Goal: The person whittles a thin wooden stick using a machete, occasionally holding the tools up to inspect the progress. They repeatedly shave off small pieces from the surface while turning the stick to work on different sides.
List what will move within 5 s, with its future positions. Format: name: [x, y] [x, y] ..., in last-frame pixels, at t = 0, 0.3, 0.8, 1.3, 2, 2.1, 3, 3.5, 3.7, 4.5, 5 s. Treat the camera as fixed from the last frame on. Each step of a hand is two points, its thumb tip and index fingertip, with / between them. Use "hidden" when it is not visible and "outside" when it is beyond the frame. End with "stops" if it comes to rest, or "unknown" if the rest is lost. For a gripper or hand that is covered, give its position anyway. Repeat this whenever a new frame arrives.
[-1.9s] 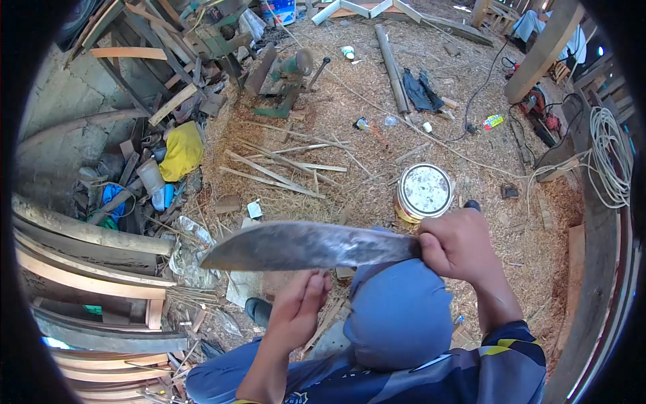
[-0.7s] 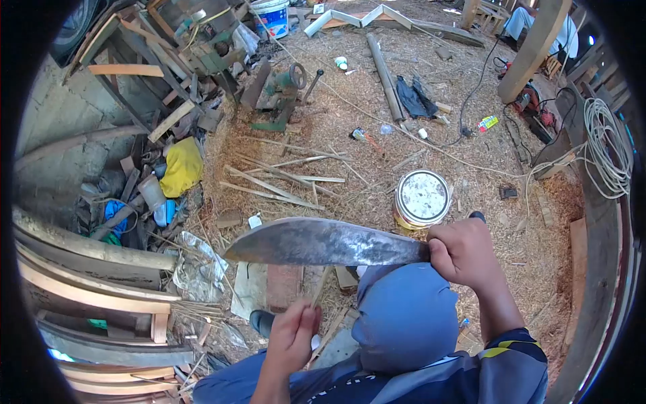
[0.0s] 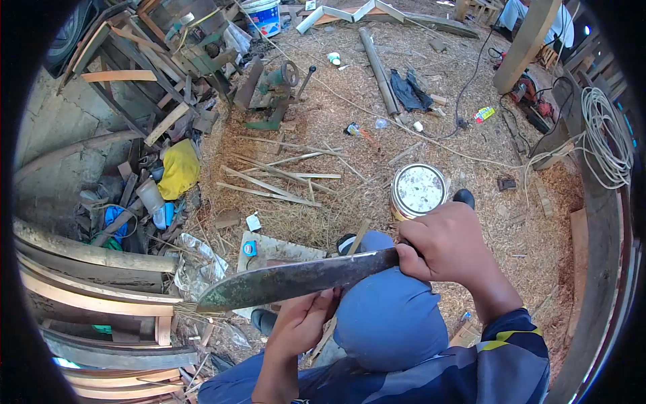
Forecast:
machete with black handle: [328, 274] [336, 263] [328, 274] [324, 276] [323, 271] [324, 271] [328, 274] [336, 255] [336, 265] [339, 265] [337, 257]
thin wooden stick: [338, 290] [331, 291] [327, 293] [328, 295] [345, 237] [346, 238] [353, 245] [335, 284] [367, 238] [369, 237] [332, 288]
left hand: [328, 289]/[338, 289] [320, 303]/[331, 305] [316, 276]/[325, 266] [322, 277]/[327, 266] [329, 283]/[336, 280] [329, 282]/[335, 277] [334, 287]/[339, 285] [330, 296]/[335, 299] [348, 283]/[351, 282] [345, 292]/[346, 282] [328, 308]/[331, 302]
right hand: [394, 250]/[419, 244] [412, 246]/[432, 243] [393, 252]/[418, 243] [388, 253]/[415, 242] [391, 252]/[417, 242] [390, 252]/[417, 242] [398, 251]/[420, 241] [417, 244]/[434, 240] [407, 247]/[429, 239] [409, 250]/[433, 244] [415, 246]/[434, 243]

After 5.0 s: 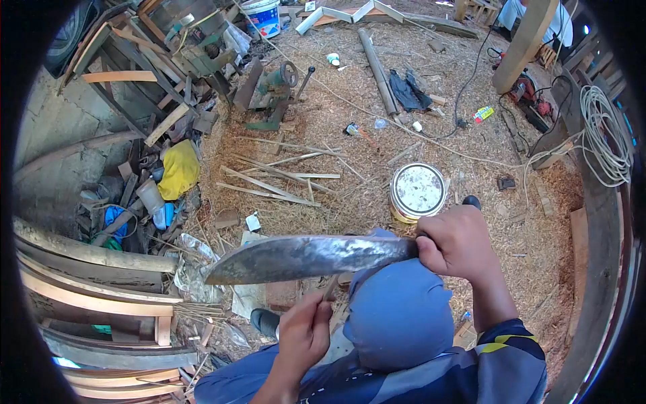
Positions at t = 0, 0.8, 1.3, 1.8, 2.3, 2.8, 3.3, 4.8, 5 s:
machete with black handle: [335, 255] [338, 246] [329, 263] [333, 243] [326, 267] [333, 254] [326, 265] [333, 255] [327, 265]
thin wooden stick: [330, 286] [321, 289] [338, 285] [322, 277] [345, 239] [327, 279] [353, 239] [329, 281] [356, 240]
left hand: [326, 305]/[329, 300] [317, 303]/[318, 292] [327, 294]/[331, 286] [316, 292]/[323, 284] [324, 282]/[330, 285] [325, 284]/[333, 284] [339, 277]/[342, 266] [329, 292]/[327, 295] [337, 282]/[339, 280]
right hand: [412, 243]/[432, 240] [415, 241]/[431, 240] [406, 245]/[425, 241] [414, 245]/[428, 245] [399, 246]/[419, 241] [409, 243]/[425, 241] [397, 247]/[419, 241] [407, 245]/[426, 241] [401, 248]/[422, 243]

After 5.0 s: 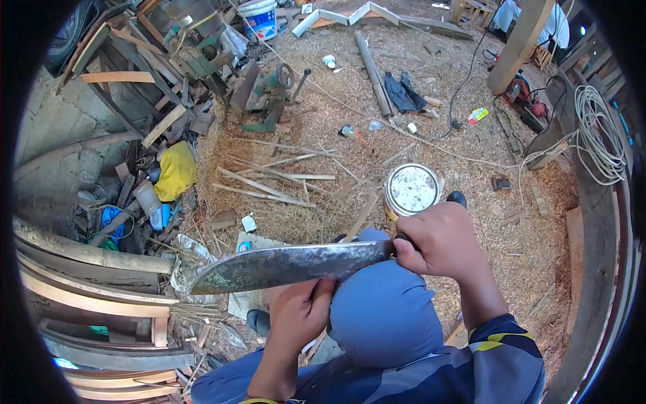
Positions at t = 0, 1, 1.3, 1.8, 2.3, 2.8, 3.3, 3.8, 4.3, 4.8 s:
machete with black handle: [321, 262] [335, 185] [341, 140] [365, 108] [317, 214] [307, 268] [319, 270] [315, 266] [327, 265] [318, 270]
thin wooden stick: [349, 236] [299, 275] [322, 244] [329, 229] [346, 191] [343, 231] [343, 247] [351, 234] [357, 241] [352, 238]
left hand: [330, 277]/[332, 276] [297, 289]/[308, 288] [321, 255]/[328, 254] [324, 239]/[336, 239] [317, 241]/[332, 247] [319, 270]/[329, 255] [312, 289]/[318, 289] [327, 274]/[333, 266] [329, 289]/[336, 285] [333, 278]/[336, 265]
right hand: [394, 244]/[414, 239] [400, 235]/[409, 247] [354, 224]/[366, 225] [345, 172]/[357, 184] [379, 244]/[400, 235] [371, 259]/[396, 238] [385, 251]/[410, 237] [383, 251]/[408, 241] [398, 247]/[420, 239] [387, 251]/[411, 240]

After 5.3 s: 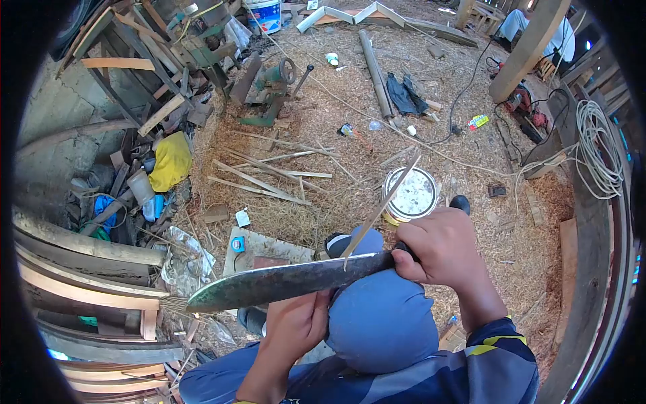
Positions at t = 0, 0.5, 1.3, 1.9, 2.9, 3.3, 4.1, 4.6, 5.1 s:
machete with black handle: [319, 276] [320, 256] [314, 257] [320, 244] [318, 248] [325, 253] [328, 227] [314, 248] [322, 255]
thin wooden stick: [350, 249] [319, 284] [353, 227] [354, 219] [351, 227] [360, 233] [318, 270] [352, 224] [356, 234]
left hand: [325, 287]/[333, 283] [312, 300]/[311, 300] [325, 270]/[334, 266] [327, 258]/[331, 257] [326, 264]/[330, 263] [328, 273]/[326, 278] [303, 294]/[313, 298] [326, 257]/[331, 256] [330, 273]/[332, 275]
right hand: [389, 255]/[413, 246] [403, 253]/[418, 248] [390, 249]/[407, 245] [386, 235]/[405, 231] [386, 239]/[406, 233] [391, 238]/[411, 231] [401, 234]/[412, 233] [384, 236]/[401, 230] [388, 240]/[408, 231]

